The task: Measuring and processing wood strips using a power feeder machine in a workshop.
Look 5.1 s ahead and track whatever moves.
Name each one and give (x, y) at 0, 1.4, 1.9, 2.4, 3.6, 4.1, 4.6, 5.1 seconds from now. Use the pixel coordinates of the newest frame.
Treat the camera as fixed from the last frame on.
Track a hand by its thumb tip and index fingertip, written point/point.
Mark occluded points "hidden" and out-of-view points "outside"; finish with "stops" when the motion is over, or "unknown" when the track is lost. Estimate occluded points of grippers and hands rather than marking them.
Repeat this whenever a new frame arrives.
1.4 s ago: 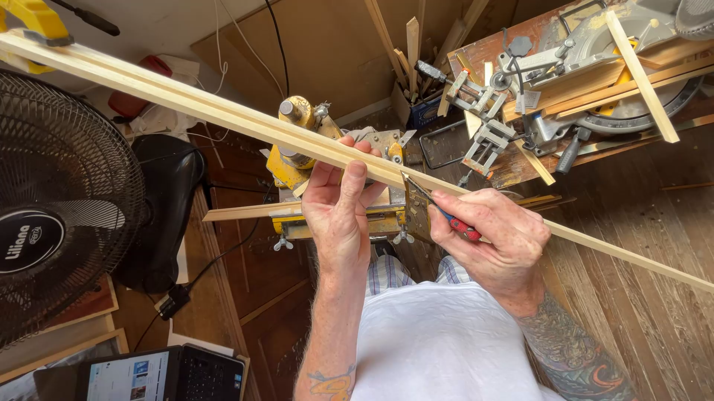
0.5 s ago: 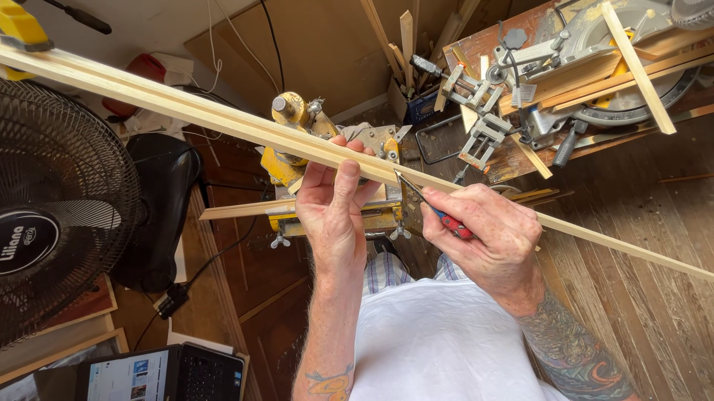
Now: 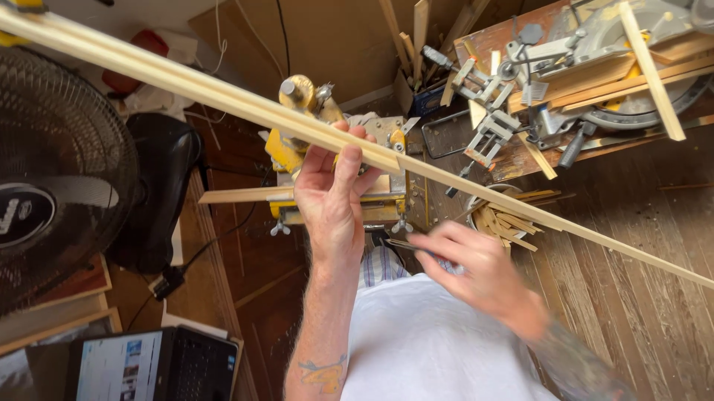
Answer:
long thin wood strip: (435, 174) (428, 196) (490, 240) (494, 243) (490, 239) (486, 239) (488, 240) (489, 201)
short pale wood strip: (201, 95) (290, 114) (411, 152) (444, 189) (408, 197) (401, 195) (409, 180) (446, 126)
yellow spring clamp: (13, 13) outside hidden hidden (508, 181) (507, 164) stops
red and blue craft knife: (437, 257) (320, 214) stops
left hand: (358, 149)/(345, 126) (422, 200)/(407, 165) (493, 257)/(493, 216) (504, 271)/(505, 236) (504, 264)/(496, 243) (497, 261)/(488, 240) (487, 248)/(480, 229) (494, 188)/(495, 175)

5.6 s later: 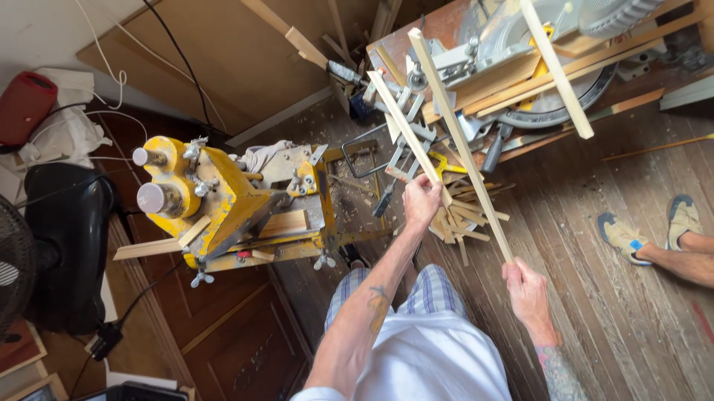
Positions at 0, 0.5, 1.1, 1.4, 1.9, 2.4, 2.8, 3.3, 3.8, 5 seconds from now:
long thin wood strip: (482, 195) (486, 195) (487, 199) (479, 188) (332, 322) (259, 300) (263, 287) (286, 236) (293, 229) (295, 227)
short pale wood strip: (408, 134) (416, 117) (415, 112) (402, 140) stops
left hand: (445, 184)/(441, 185) (430, 163)/(424, 166) (426, 159)/(426, 166) (420, 205)/(428, 191) (261, 333)/(270, 322) (146, 301)/(144, 300) (147, 273)/(149, 267) (181, 252)/(187, 240) (205, 254)/(198, 242) (211, 250)/(206, 237)
right hand: (511, 262)/(506, 280) (522, 262)/(510, 282) (530, 268)/(519, 291) (523, 265)/(509, 287) (403, 321)/(408, 337) (345, 305)/(355, 304) (312, 292)/(324, 284) (311, 236)/(323, 230) (327, 225)/(339, 222) (263, 243)/(280, 227)

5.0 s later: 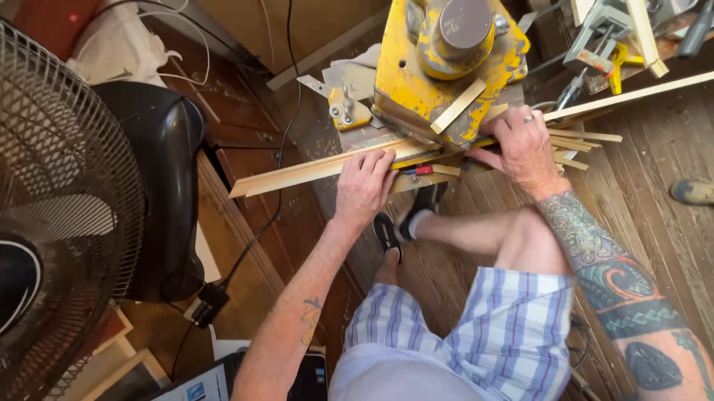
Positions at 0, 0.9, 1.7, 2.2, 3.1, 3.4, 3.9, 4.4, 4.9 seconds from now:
long thin wood strip: (547, 117) (545, 115) (547, 114) (556, 113) (559, 108) stops

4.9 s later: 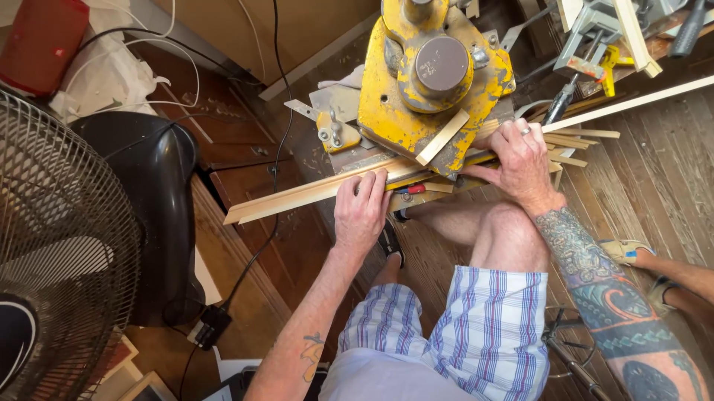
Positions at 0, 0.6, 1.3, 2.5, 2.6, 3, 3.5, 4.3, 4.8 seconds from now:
long thin wood strip: (547, 128) (540, 146) (534, 140) (534, 116) (527, 115) (588, 96) (705, 88) outside outside
short mitered wood strip: hidden hidden hidden hidden hidden hidden (309, 215) (294, 213) (285, 212)
left hand: (390, 188)/(383, 169) (385, 192)/(378, 175) (390, 185)/(383, 168) (388, 191)/(381, 173) (387, 191)/(382, 172) (385, 193)/(380, 174) (386, 198)/(382, 177) (357, 190)/(356, 183) (342, 205)/(328, 180)
right hand: (458, 171)/(482, 145) (453, 174)/(477, 151) (459, 173)/(479, 149) (458, 174)/(482, 148) (458, 175)/(481, 148) (462, 165)/(473, 150) (526, 144)/(530, 136) outside outside

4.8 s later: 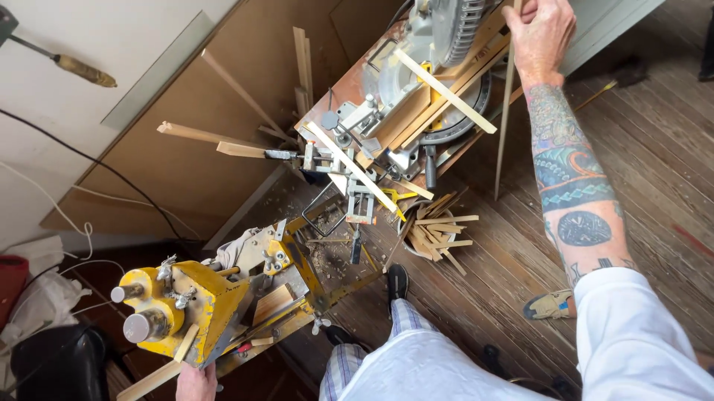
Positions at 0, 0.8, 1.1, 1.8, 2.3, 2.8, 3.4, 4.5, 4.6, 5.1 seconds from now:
long thin wood strip: (511, 67) (487, 72) (450, 198) stops
short mitered wood strip: (156, 384) (153, 386) (159, 383) (168, 377) (153, 380) outside outside (138, 366) (144, 362) (155, 363)
small metal bar: (313, 316) (313, 316) (313, 316) (313, 316) (313, 316) hidden hidden hidden (390, 285) (364, 248)
left hand: (212, 360)/(199, 341) (210, 360)/(197, 347) (211, 363)/(207, 353) (210, 354)/(213, 347) (194, 366)/(198, 359) outside outside (182, 348)/(186, 340) (188, 343)/(193, 334) (192, 339)/(201, 334)
right hand: (508, 10)/(523, 22) (477, 14)/outside (500, 51)/(502, 36) (338, 300)/(337, 295) (231, 361)/(224, 359) (176, 356)/(164, 359) outside (244, 352)/(242, 350) (259, 332)/(260, 331) (261, 289)/(265, 289)

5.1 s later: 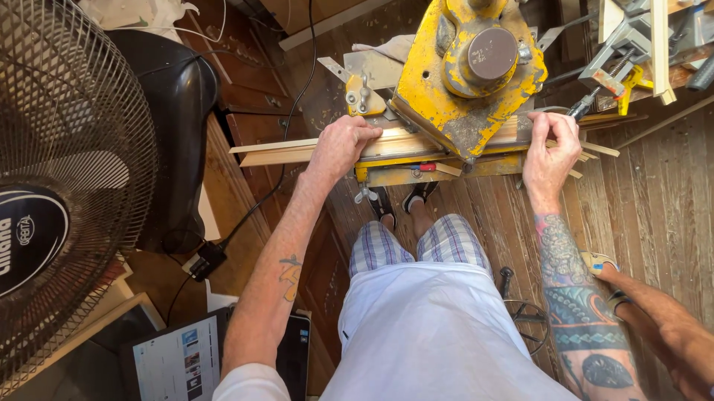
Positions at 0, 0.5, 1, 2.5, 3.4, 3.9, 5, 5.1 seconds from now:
small metal bar: (524, 128) (520, 132) (519, 128) (515, 131) (512, 130) (510, 132) (513, 127) (515, 127)
left hand: (369, 135)/(381, 135) (381, 136)/(392, 133) (387, 139)/(392, 134) (377, 133)/(391, 134) (380, 132)/(388, 135) (379, 133)/(388, 136) (386, 142)/(386, 138) (388, 142)/(385, 140)

